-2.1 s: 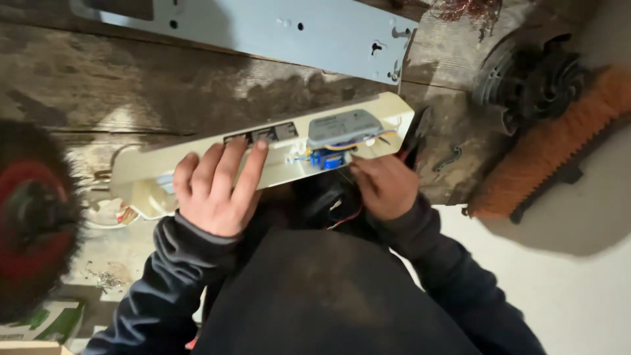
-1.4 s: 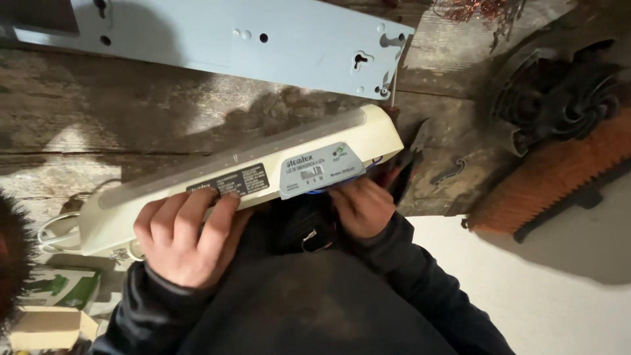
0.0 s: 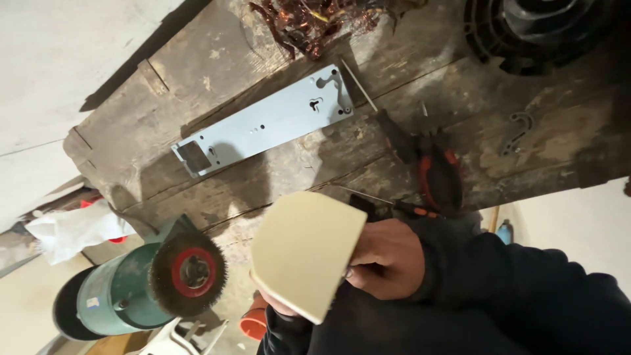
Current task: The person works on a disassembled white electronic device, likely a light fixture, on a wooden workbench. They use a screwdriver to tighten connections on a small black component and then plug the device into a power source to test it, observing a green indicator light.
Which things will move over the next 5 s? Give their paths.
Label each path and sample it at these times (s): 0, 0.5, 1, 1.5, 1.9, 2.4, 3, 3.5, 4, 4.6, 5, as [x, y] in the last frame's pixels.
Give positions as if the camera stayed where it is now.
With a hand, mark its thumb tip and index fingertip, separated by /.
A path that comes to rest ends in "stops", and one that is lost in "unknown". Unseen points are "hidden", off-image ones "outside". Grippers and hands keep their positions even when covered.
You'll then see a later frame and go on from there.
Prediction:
cream emergency light housing: [304, 254] [287, 256] [295, 248] [304, 246] [318, 250] [320, 239] [310, 209] [313, 224] [297, 216] [283, 225] [283, 225]
left hand: [303, 263]/[293, 246] [297, 291]/[289, 269] [245, 266]/[272, 233] [323, 270]/[262, 249] [324, 270]/[264, 251] [312, 270]/[256, 253] [291, 250]/[252, 226] [282, 245]/[270, 220] [290, 207]/[291, 190] [273, 334]/[272, 330] [277, 288]/[268, 285]
right hand: [347, 269]/[341, 263] [352, 259]/[355, 250] [352, 262]/[353, 253] [354, 261]/[353, 250] [355, 262]/[348, 244] [357, 257]/[343, 236] [341, 243]/[332, 225] [359, 202]/[351, 172] [359, 190]/[353, 177] [360, 243]/[366, 231] [322, 341]/[313, 330]

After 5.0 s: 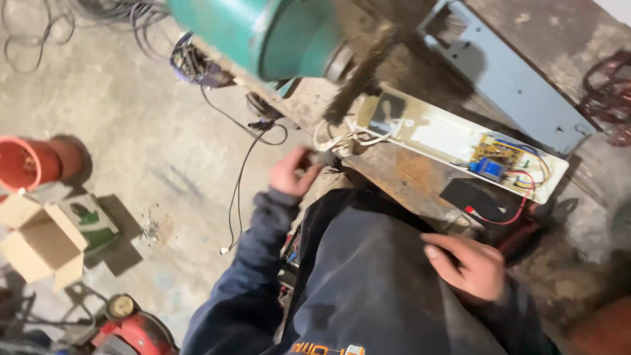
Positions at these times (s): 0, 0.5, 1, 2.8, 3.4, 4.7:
white power cord with plug: [340, 141] [340, 141] [340, 141] hidden [393, 69] [294, 82]
black extension cord with socket: [235, 207] [235, 207] [235, 207] [157, 224] [162, 248] [287, 125]
left hand: [323, 166]/[312, 154] [305, 169]/[300, 161] [244, 197]/[244, 196] [168, 219]/[159, 223] [234, 221]/[230, 210] [302, 161]/[313, 155]
right hand: [435, 247]/[436, 234] [357, 204]/[368, 174] [433, 130]/[443, 117] unknown

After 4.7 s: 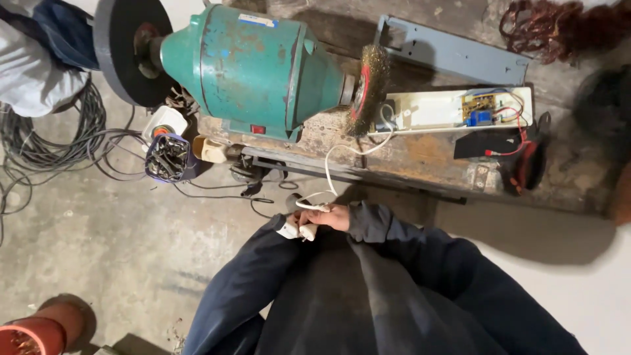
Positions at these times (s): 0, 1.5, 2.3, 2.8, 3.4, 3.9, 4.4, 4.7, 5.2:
cream emergency light housing: [452, 110] [452, 110] [452, 110] [452, 110] [452, 110] [452, 110] [452, 110] [452, 110] [445, 131]
white power cord with plug: [317, 200] [346, 183] [357, 207] [355, 206] [330, 193] [322, 190] [325, 179] [357, 193] [357, 193]
black extension cord with socket: [290, 223] [302, 211] [318, 215] [319, 217] [312, 209] [314, 200] [312, 184] [343, 194] hidden
left hand: [314, 247]/[319, 237] [291, 216]/[304, 213] [312, 200]/[312, 225] [318, 199]/[315, 224] [313, 215]/[315, 208] [323, 208]/[320, 191] [311, 198]/[310, 189] [327, 191]/[325, 184] [351, 174]/[337, 161]
right hand: [309, 213]/[301, 226] [345, 195]/[338, 181] [351, 208]/[348, 207] [354, 209]/[349, 207] [350, 201]/[346, 187] [347, 214]/[343, 205] [404, 223]/[397, 210] [514, 178]/[505, 171] [500, 113]/[497, 104]

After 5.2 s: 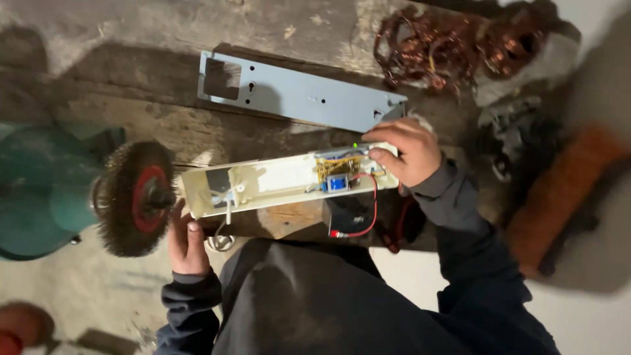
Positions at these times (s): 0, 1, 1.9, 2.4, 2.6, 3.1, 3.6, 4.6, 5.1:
left hand: [191, 225]/[181, 202] [196, 232]/[192, 215] [199, 235]/[196, 217] [194, 237]/[190, 218] [188, 234]/[187, 218] [175, 215]/[182, 210] [173, 214]/[178, 208] [168, 215]/[167, 207] [178, 219]/[180, 212]
right hand: [372, 150]/[371, 135] [367, 164]/[351, 139] [367, 159]/[347, 142] [384, 152]/[349, 134] [392, 139]/[352, 127] [391, 118]/[366, 117] [397, 111]/[385, 118] [392, 112]/[382, 122] [392, 126]/[374, 127]

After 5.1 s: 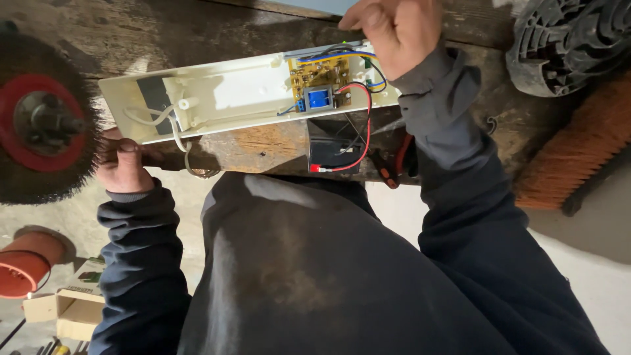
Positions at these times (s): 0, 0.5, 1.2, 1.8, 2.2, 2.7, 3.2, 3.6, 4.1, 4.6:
cream emergency light housing: [251, 93] [251, 95] [251, 97] [247, 95] [244, 94] [245, 92] [253, 83] [241, 70] [250, 64] [240, 61]
left hand: [126, 145]/[135, 134] [128, 147]/[132, 135] [128, 146]/[133, 132] [127, 145]/[130, 130] [125, 143]/[124, 127] [139, 143]/[132, 127] [161, 141]/[153, 121] [149, 135]/[143, 116] [155, 133]/[143, 108] [144, 125]/[144, 108]
right hand: [384, 9]/[364, 12] [359, 35]/[353, 35] [360, 36]/[352, 37] [357, 26]/[361, 16] [348, 28]/[346, 30] [343, 46]/[338, 34] [337, 40]/[337, 24] outside/[344, 8] [345, 56]/[341, 15] [325, 37]/[323, 11]

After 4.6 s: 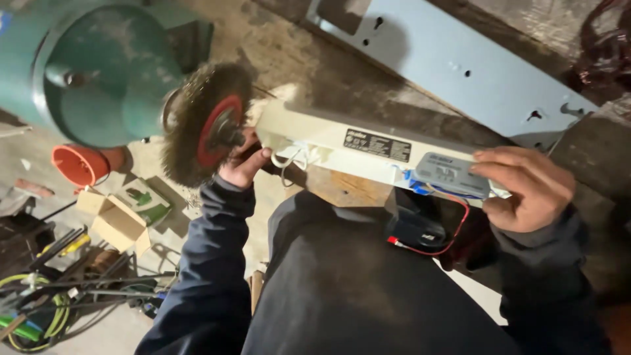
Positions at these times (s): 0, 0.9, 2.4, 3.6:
cream emergency light housing: [380, 153] [372, 172] [378, 169] [372, 176]
left hand: [267, 154]/[272, 139] [286, 177]/[288, 167] [263, 153]/[266, 136] [279, 175]/[261, 141]
right hand: [475, 190]/[481, 163] [462, 212]/[466, 179] [457, 214]/[478, 183] [473, 197]/[478, 169]

